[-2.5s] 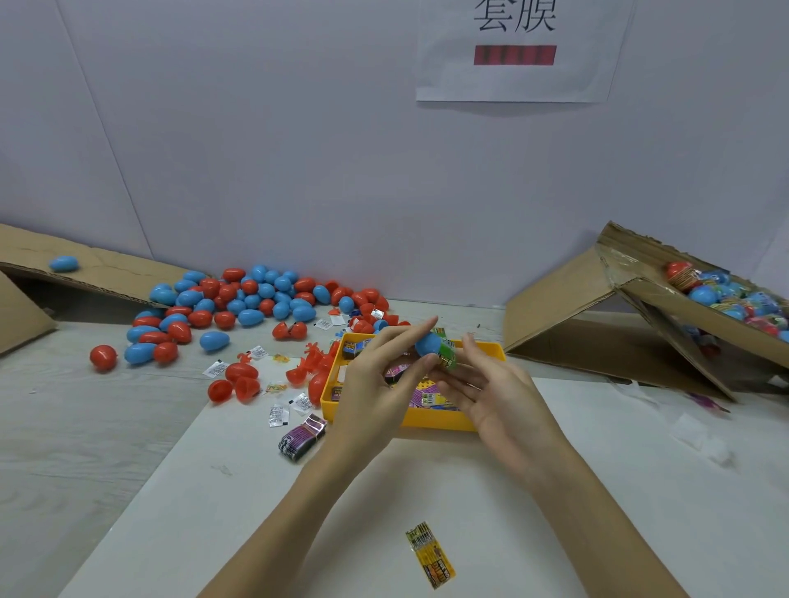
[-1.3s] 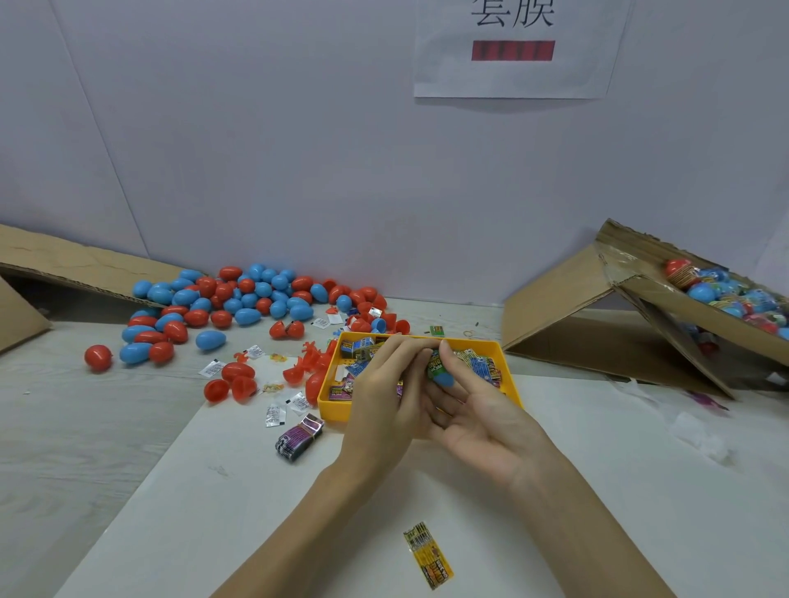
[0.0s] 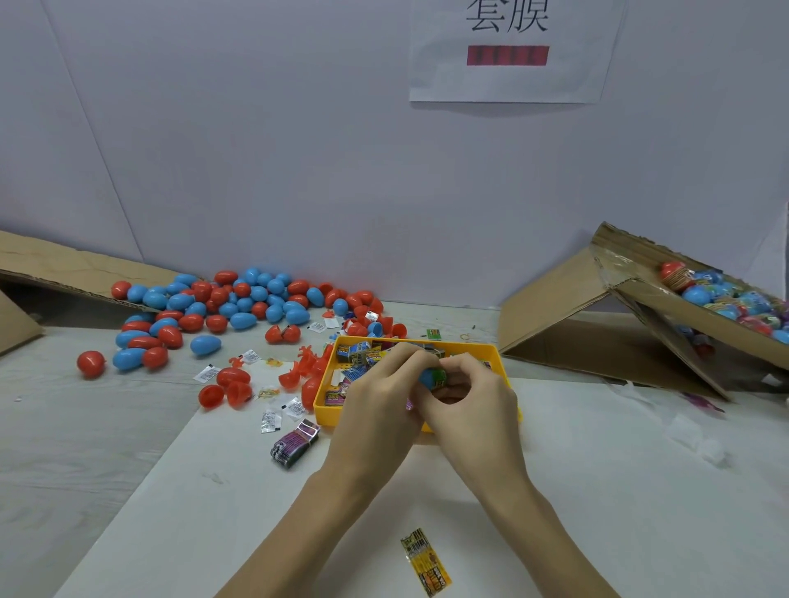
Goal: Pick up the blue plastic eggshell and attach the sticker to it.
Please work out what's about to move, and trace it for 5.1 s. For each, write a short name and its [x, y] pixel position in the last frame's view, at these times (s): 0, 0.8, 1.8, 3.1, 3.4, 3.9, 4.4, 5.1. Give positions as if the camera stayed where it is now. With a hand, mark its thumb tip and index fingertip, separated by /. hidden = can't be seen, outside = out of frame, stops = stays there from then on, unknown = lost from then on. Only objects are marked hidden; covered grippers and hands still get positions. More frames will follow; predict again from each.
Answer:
blue plastic egg: [297, 316] [297, 316] [297, 316] [430, 372] [429, 370] [421, 362] [422, 360] [409, 362]
left hand: [422, 396]/[441, 367] [431, 387]/[434, 345] [396, 353]/[376, 338] [426, 384]/[441, 347] [436, 380]/[431, 351] [422, 370]/[423, 336] [406, 353]/[413, 342] [413, 365]/[420, 345]
right hand: [411, 376]/[429, 362] [425, 368]/[432, 358] [474, 348]/[456, 347] [437, 362]/[429, 350] [439, 356]/[430, 359] [428, 362]/[424, 368] [439, 353]/[428, 355] [441, 367]/[434, 356]

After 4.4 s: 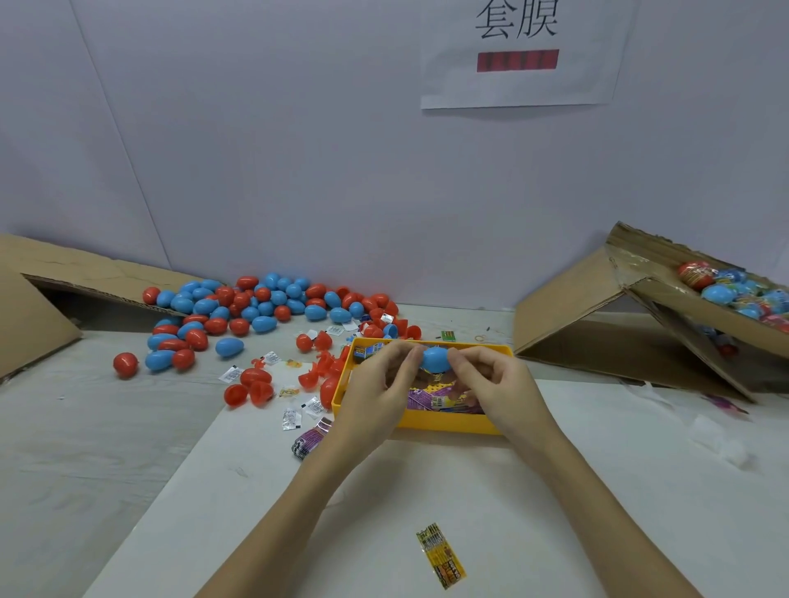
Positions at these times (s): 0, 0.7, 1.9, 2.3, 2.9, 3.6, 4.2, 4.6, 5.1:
blue plastic egg: [435, 359] [423, 361] [422, 368] [432, 370] [432, 359] [424, 361] [420, 364] stops
yellow-green sticker sleeve: hidden hidden [448, 357] [444, 355] [459, 358] [440, 350] stops
left hand: [421, 354]/[427, 343] [427, 365]/[434, 346] [425, 361]/[426, 352] [434, 362]/[437, 356] [424, 342]/[437, 347] [417, 339]/[431, 348] [411, 333]/[435, 363] [412, 333]/[436, 362] [405, 333]/[420, 346]
right hand: [452, 353]/[442, 356] [455, 367]/[448, 356] [461, 364]/[461, 365] [455, 360]/[453, 358] [478, 342]/[479, 338] [442, 363]/[450, 341] [436, 355]/[449, 320] [434, 353]/[447, 321] [430, 357]/[445, 329]

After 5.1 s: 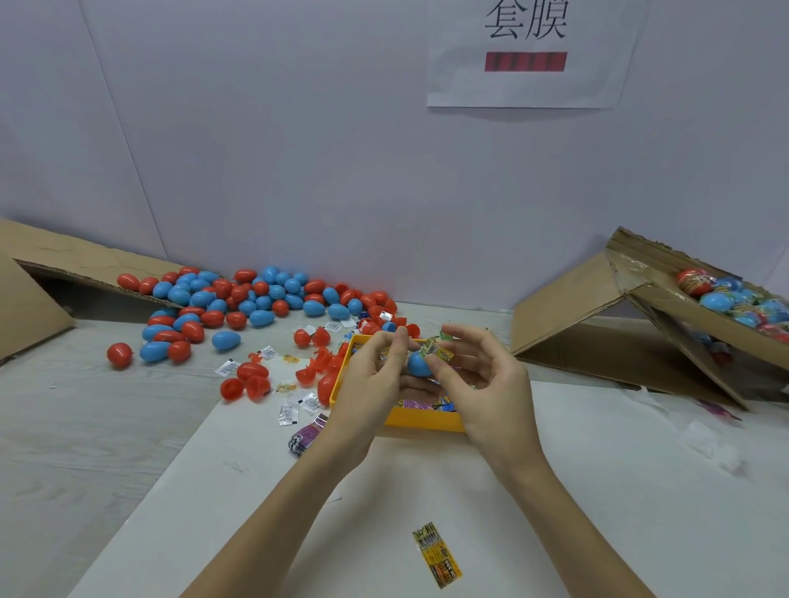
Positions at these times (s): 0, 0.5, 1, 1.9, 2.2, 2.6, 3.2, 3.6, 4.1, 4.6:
blue plastic egg: [420, 364] [435, 356] [431, 353] [435, 347] [439, 352] [445, 367] [433, 365] [443, 368] [434, 367] [517, 300]
yellow-green sticker sleeve: [438, 348] [452, 343] [443, 349] [443, 358] [443, 363] [445, 368] [437, 363] [450, 368] [442, 368] [515, 305]
left hand: [406, 331]/[421, 345] [440, 363]/[439, 342] [429, 354]/[429, 333] [433, 354]/[438, 317] [430, 356]/[443, 327] [430, 358]/[445, 334] [435, 381]/[444, 350] [444, 389]/[445, 355] [438, 390]/[438, 358] [456, 374]/[435, 337]
right hand: [431, 357]/[446, 328] [449, 349]/[456, 336] [456, 350]/[447, 344] [442, 348]/[421, 351] [444, 350]/[429, 350] [444, 351]/[432, 347] [430, 361]/[426, 358] [430, 368]/[440, 357] [421, 370]/[434, 353] [518, 294]/[507, 295]

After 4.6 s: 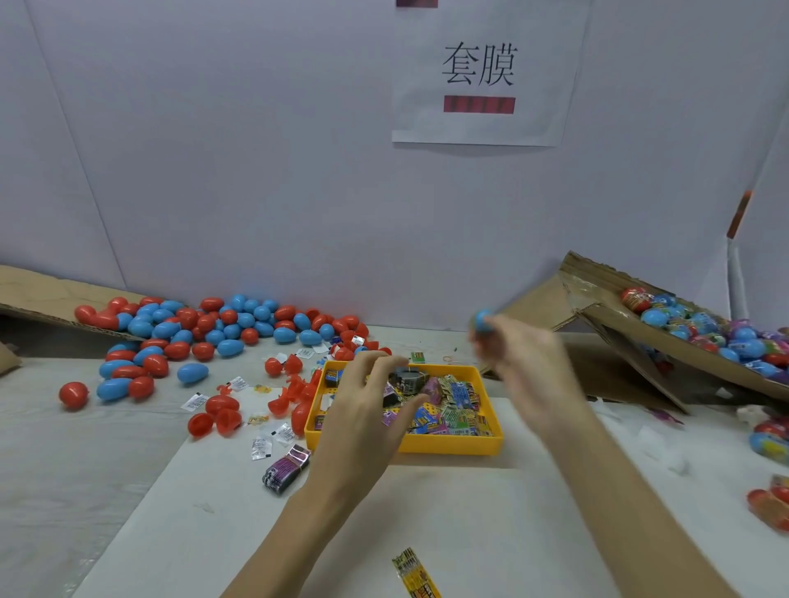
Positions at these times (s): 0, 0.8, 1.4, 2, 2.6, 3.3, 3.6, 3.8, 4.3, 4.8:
blue plastic egg: [231, 348] [231, 348] [248, 355] [410, 396] [411, 391] [382, 378] [382, 379] [383, 382] [389, 382] [396, 390]
blue sticker sleeve: hidden hidden hidden hidden hidden hidden hidden [423, 406] [421, 379] [420, 384]
left hand: [428, 397]/[408, 362] [375, 361]/[356, 354] [245, 355]/[246, 345] [386, 374]/[397, 377] [415, 403]/[411, 362] [388, 381]/[387, 358] [391, 383]/[389, 357] [392, 386]/[389, 359] [390, 378]/[390, 358] [397, 385]/[395, 369]
right hand: [482, 318]/[473, 319] [455, 368]/[438, 367] [453, 369]/[434, 367] [408, 396]/[400, 373] [419, 379]/[414, 384] [424, 410]/[427, 399] [415, 408]/[429, 396] [429, 404]/[428, 398] [430, 379]/[424, 388] [430, 379]/[427, 381]

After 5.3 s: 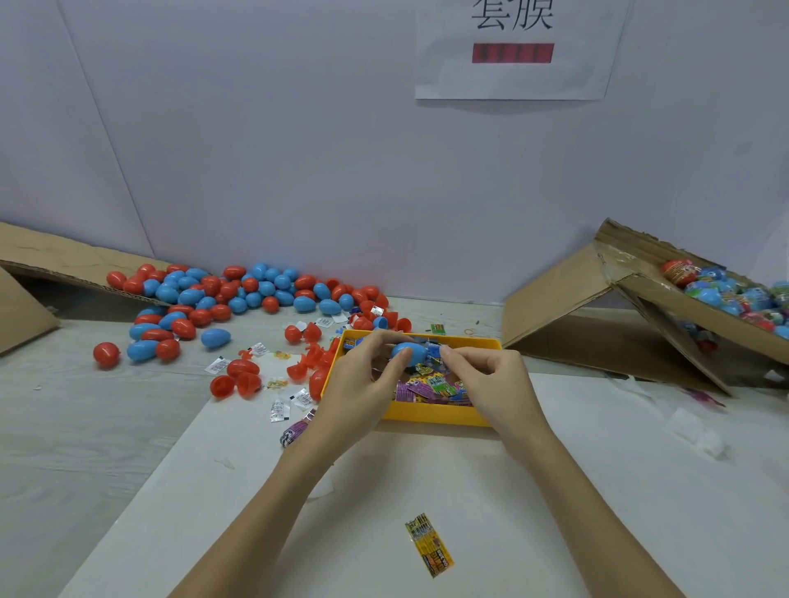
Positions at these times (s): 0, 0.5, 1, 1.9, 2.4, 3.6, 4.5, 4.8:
blue plastic egg: [409, 354] [416, 356] [418, 354] [421, 343] [419, 342] [428, 358] [447, 362] [442, 362]
blue sticker sleeve: [433, 353] [425, 350] [425, 342] [434, 355] [422, 357] [428, 360] [445, 363] [441, 363]
left hand: [407, 350]/[409, 337] [416, 357]/[412, 340] [418, 351]/[415, 339] [424, 358]/[421, 313] [413, 348]/[418, 319] [419, 378]/[432, 338] [432, 385]/[438, 348] [431, 387]/[435, 346]
right hand: [446, 346]/[438, 351] [435, 354]/[429, 341] [435, 348]/[431, 329] [436, 343]/[426, 335] [421, 341]/[407, 342] [412, 359]/[421, 346] [421, 366]/[437, 347] [420, 362]/[436, 348]

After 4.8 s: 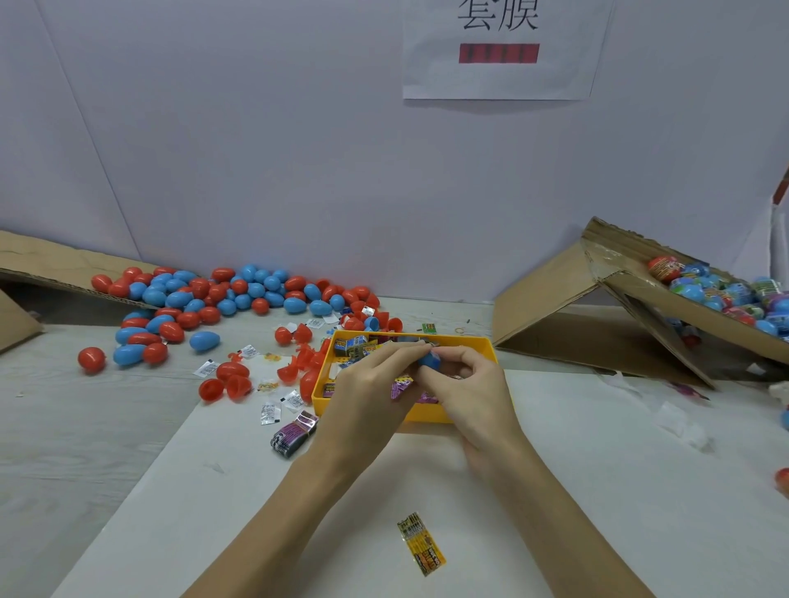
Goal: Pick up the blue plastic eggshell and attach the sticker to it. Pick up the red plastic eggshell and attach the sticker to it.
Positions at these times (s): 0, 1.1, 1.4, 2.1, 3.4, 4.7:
blue plastic egg: [429, 361] [750, 265] stops
red plastic egg: [260, 306] [260, 306] [260, 306] [255, 286] [412, 358] [385, 347]
left hand: [422, 387]/[425, 346] [393, 374]/[384, 349] [348, 321]/[336, 314] [264, 309]/[272, 301] [419, 367]/[415, 327] [384, 343]/[380, 328]
right hand: [411, 362]/[427, 348] [451, 338]/[434, 336] [461, 337]/[445, 333] [465, 336]/[446, 334] [427, 347]/[421, 347] [424, 363]/[428, 360]

